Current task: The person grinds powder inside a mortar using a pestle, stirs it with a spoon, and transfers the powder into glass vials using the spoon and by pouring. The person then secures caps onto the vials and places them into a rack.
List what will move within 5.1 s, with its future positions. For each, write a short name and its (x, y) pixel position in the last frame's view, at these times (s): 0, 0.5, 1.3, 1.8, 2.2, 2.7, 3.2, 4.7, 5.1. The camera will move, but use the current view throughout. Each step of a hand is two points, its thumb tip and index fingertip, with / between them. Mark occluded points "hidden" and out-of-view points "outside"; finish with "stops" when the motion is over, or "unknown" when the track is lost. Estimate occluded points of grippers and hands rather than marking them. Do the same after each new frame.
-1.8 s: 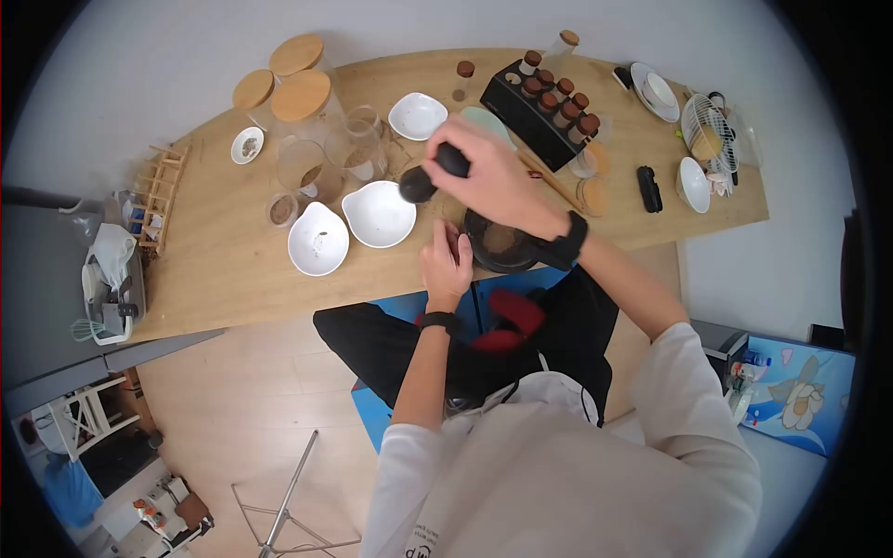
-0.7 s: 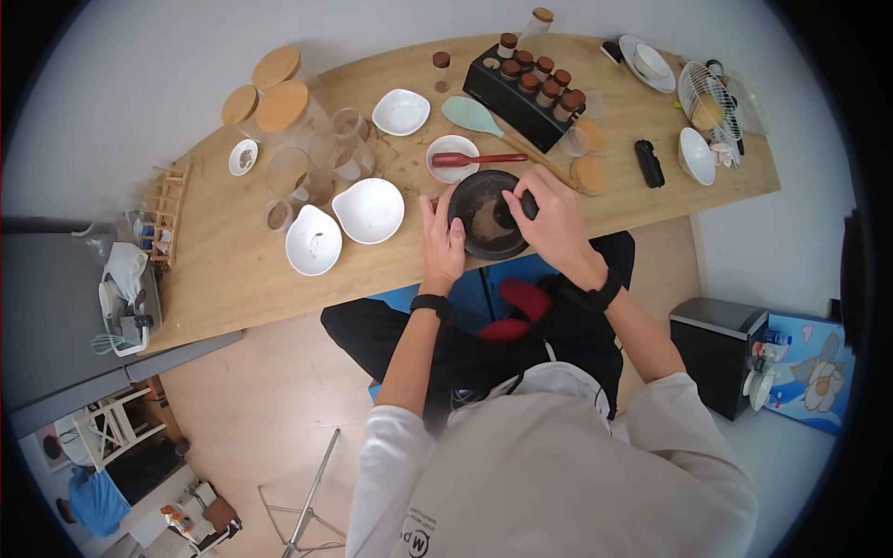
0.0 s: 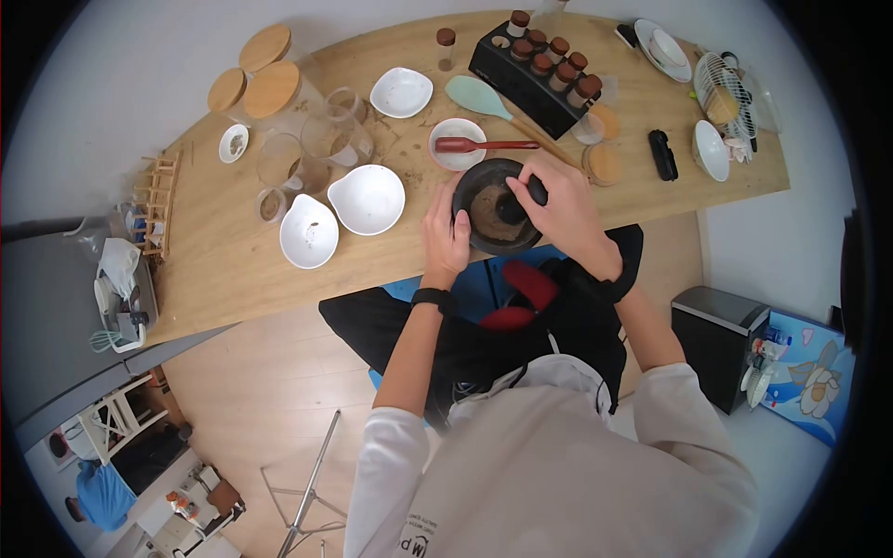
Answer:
black pestle: (522, 199) (512, 202) (516, 194) (488, 190) (518, 179) (510, 191) (519, 192) (523, 171) (517, 171)
left hand: (467, 209)/(461, 175) (465, 200)/(456, 183) (456, 152)/(466, 161) (461, 155)/(462, 157) (458, 151)/(463, 156) stops
right hand: (511, 187)/(528, 184) (501, 188)/(518, 185) (499, 188)/(499, 179) (459, 194)/(473, 183) (484, 167)/(502, 167) (481, 187)/(502, 181) (483, 189)/(505, 181) (495, 160)/(518, 156) (494, 158)/(515, 153)

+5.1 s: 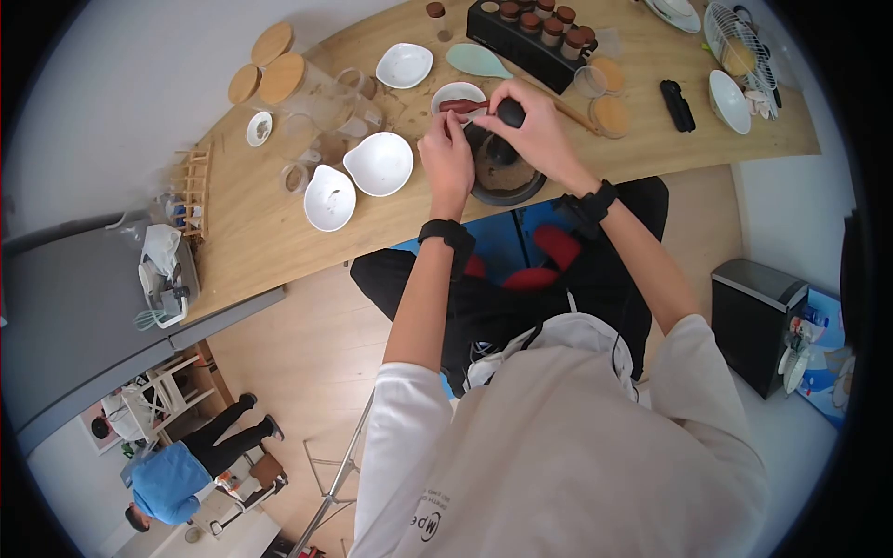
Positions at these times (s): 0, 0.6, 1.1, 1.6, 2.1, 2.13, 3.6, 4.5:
black pestle: (508, 123) (516, 117) (502, 140) (510, 132) (492, 127) (490, 133) (502, 124) (511, 141)
right hand: (483, 112)/(505, 106) (488, 106)/(509, 104) (476, 132)/(497, 122) (476, 138)/(497, 124) (468, 124)/(488, 116) (466, 128)/(485, 119) (471, 120)/(494, 111) (480, 141)/(499, 131)

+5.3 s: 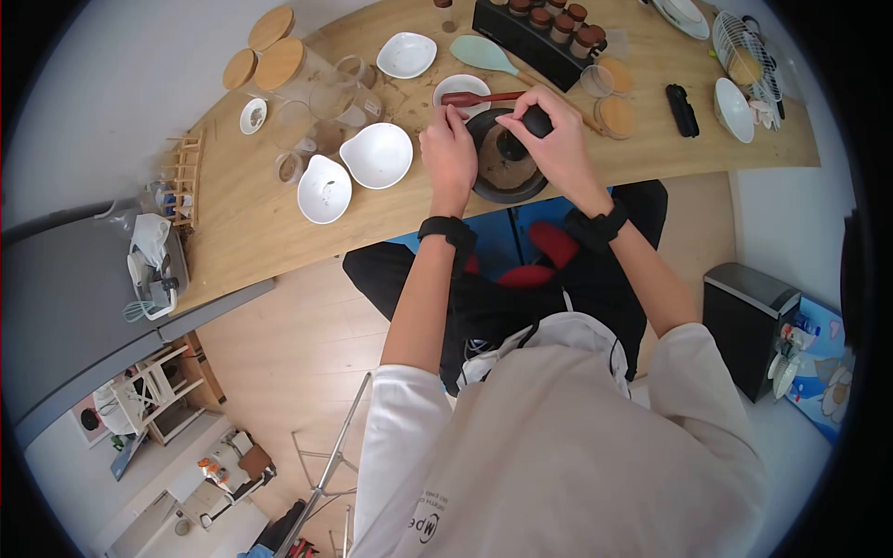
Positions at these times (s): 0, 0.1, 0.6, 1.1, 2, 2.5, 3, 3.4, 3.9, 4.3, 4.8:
black pestle: (526, 131) (522, 143) (523, 149) (516, 146) (523, 161) (524, 150) (512, 166) (519, 163) (527, 162) (531, 153) (517, 142)
right hand: (500, 122)/(523, 117) (495, 142)/(514, 133) (494, 150)/(511, 138) (505, 136)/(520, 130) (510, 168)/(514, 151) (517, 157)/(522, 140) (504, 179)/(508, 158) (512, 164)/(521, 146) (514, 165)/(525, 149) (520, 150)/(532, 139) (513, 148)/(522, 133)

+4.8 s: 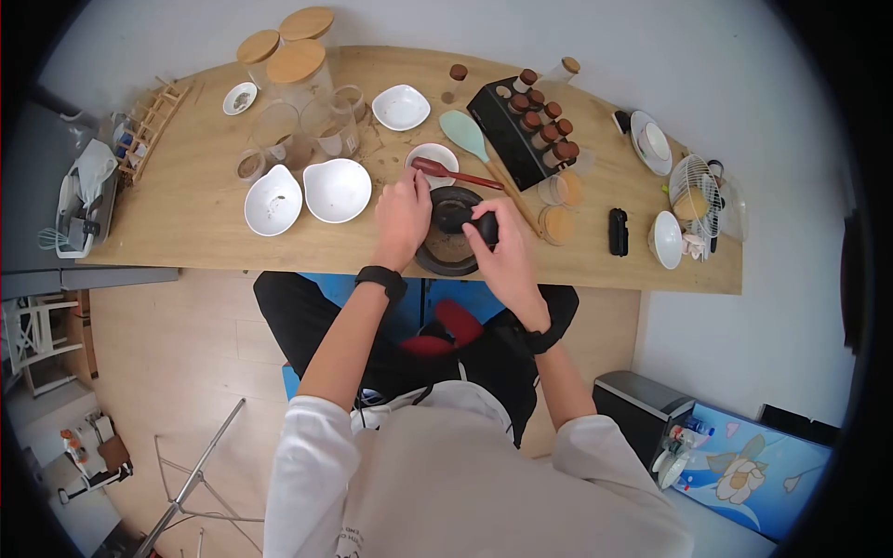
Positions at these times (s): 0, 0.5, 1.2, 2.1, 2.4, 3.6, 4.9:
right hand: (468, 227)/(481, 216) (468, 235)/(477, 222) (478, 230)/(492, 220) (462, 245)/(476, 230) (459, 238)/(474, 228) (470, 231)/(489, 221) (465, 241)/(480, 230)

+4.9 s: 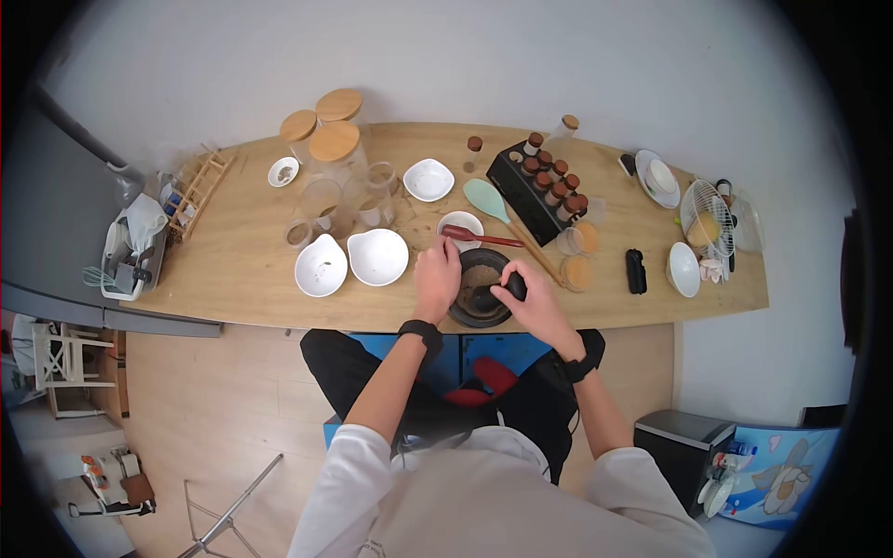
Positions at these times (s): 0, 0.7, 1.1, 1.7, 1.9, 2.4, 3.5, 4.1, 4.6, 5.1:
right hand: (491, 295)/(504, 284) (491, 289)/(505, 279) (499, 273)/(513, 264) (496, 288)/(509, 277) (489, 291)/(502, 283) (495, 269)/(511, 262) (485, 292)/(497, 279) (490, 282)/(505, 273) (475, 282)/(494, 276) (482, 265)/(499, 266)

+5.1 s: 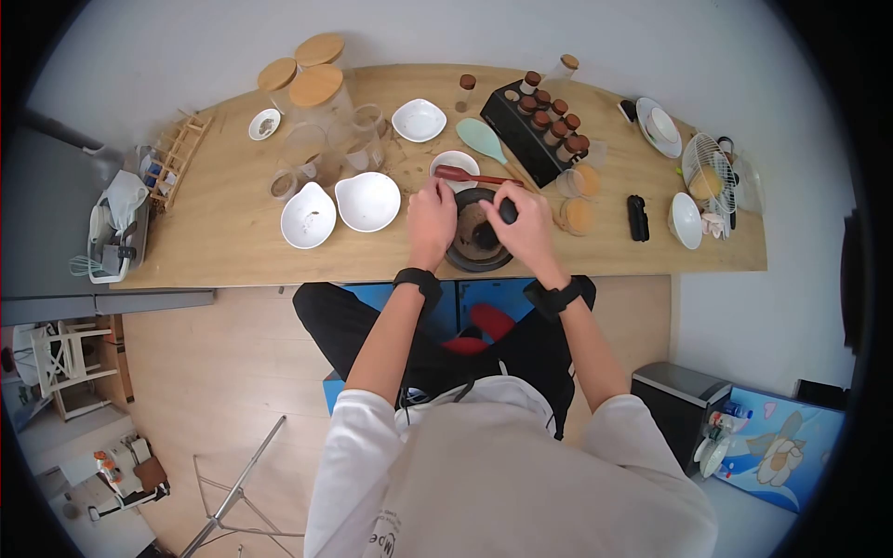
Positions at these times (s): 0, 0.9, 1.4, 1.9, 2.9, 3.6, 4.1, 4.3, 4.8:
black pestle: (500, 220) (502, 204) (491, 209) (498, 210) (509, 215) (501, 244) (504, 237) (490, 251) (494, 246)
right hand: (480, 206)/(497, 207) (482, 188)/(499, 191) (472, 192)/(491, 196) (479, 194)/(498, 197) (495, 197)/(513, 203) (487, 247)/(499, 236) (488, 245)/(502, 233) (473, 254)/(487, 246) (473, 264)/(487, 247)

